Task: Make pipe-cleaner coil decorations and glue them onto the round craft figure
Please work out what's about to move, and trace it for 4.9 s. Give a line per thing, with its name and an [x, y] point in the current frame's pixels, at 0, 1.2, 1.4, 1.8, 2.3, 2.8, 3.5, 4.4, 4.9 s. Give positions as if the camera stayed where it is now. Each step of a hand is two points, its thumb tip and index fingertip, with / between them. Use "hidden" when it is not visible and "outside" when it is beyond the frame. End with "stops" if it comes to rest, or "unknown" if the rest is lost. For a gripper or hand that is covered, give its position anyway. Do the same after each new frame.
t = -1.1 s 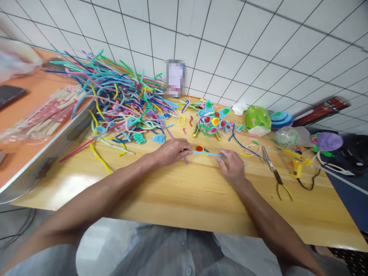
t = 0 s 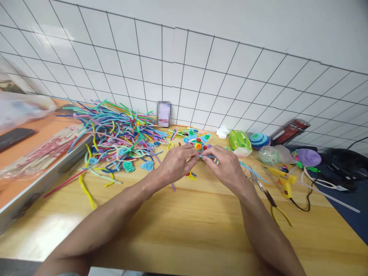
light blue pipe cleaner: [239, 163] [200, 158] [200, 156] [217, 200] [232, 198] [224, 197] [199, 158] [219, 193] [209, 198]
right hand: [206, 155]/[203, 156] [204, 157]/[203, 162] [205, 156]/[204, 162] [200, 156]/[199, 159] [203, 158]/[203, 161] [203, 156]/[203, 160] [203, 160]/[202, 164] [200, 162]/[201, 166] [199, 157]/[202, 162]

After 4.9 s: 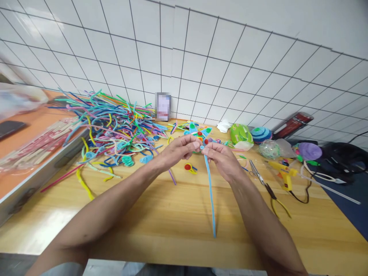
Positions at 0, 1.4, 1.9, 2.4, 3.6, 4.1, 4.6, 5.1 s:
light blue pipe cleaner: [211, 192] [218, 207] [216, 204] [217, 188] [204, 150] [222, 175] [213, 183] [223, 183]
left hand: [204, 146]/[199, 150] [209, 158]/[204, 163] [209, 158]/[204, 161] [208, 149]/[200, 155] [203, 149]/[199, 153] [202, 149]/[199, 152] [202, 144]/[198, 149] [202, 151]/[196, 153]

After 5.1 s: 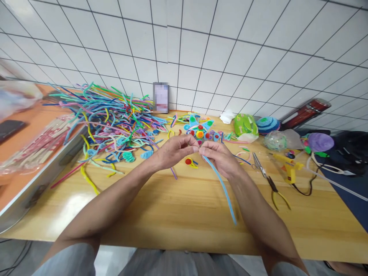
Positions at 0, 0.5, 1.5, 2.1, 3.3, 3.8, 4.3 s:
light blue pipe cleaner: [222, 183] [213, 182] [214, 186] [231, 191] [199, 182] [214, 182] [219, 186]

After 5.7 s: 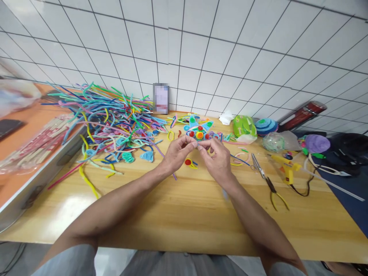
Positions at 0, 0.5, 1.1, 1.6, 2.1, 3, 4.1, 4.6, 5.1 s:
light blue pipe cleaner: [198, 146] [199, 149] [213, 201] [222, 198] [198, 169] [193, 169] [219, 207] [218, 204] [213, 205]
left hand: [199, 143]/[195, 147] [205, 152]/[197, 154] [203, 165]/[198, 167] [204, 173]/[198, 165] [199, 169]/[196, 171] [193, 170]/[193, 169] [196, 171]/[193, 170] [197, 174]/[197, 173] [192, 169]/[193, 172]
right hand: [200, 146]/[198, 148] [203, 150]/[201, 153] [201, 168]/[200, 169] [207, 168]/[205, 167] [201, 170]/[196, 171] [199, 170]/[194, 171] [195, 171]/[196, 171] [198, 172]/[200, 175] [195, 170]/[196, 173]

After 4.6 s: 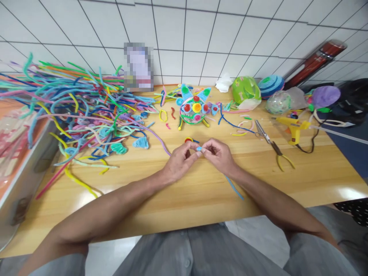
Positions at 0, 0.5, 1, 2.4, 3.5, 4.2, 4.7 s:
light blue pipe cleaner: [228, 179] [223, 180] [219, 172] [217, 172] [224, 182] [216, 174] [221, 181]
left hand: [201, 153]/[200, 151] [195, 148]/[196, 151] [200, 145]/[199, 145] [197, 147]/[194, 150] [198, 152]/[198, 154] [197, 150]/[197, 153] [195, 151]/[196, 153]

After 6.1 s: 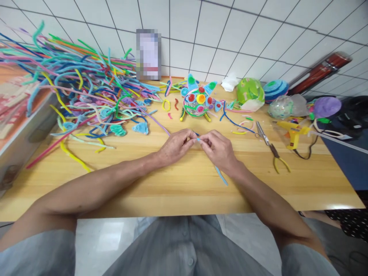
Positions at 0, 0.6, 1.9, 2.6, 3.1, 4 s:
light blue pipe cleaner: [217, 168] [217, 171] [210, 160] [210, 160] [208, 158] [208, 158]

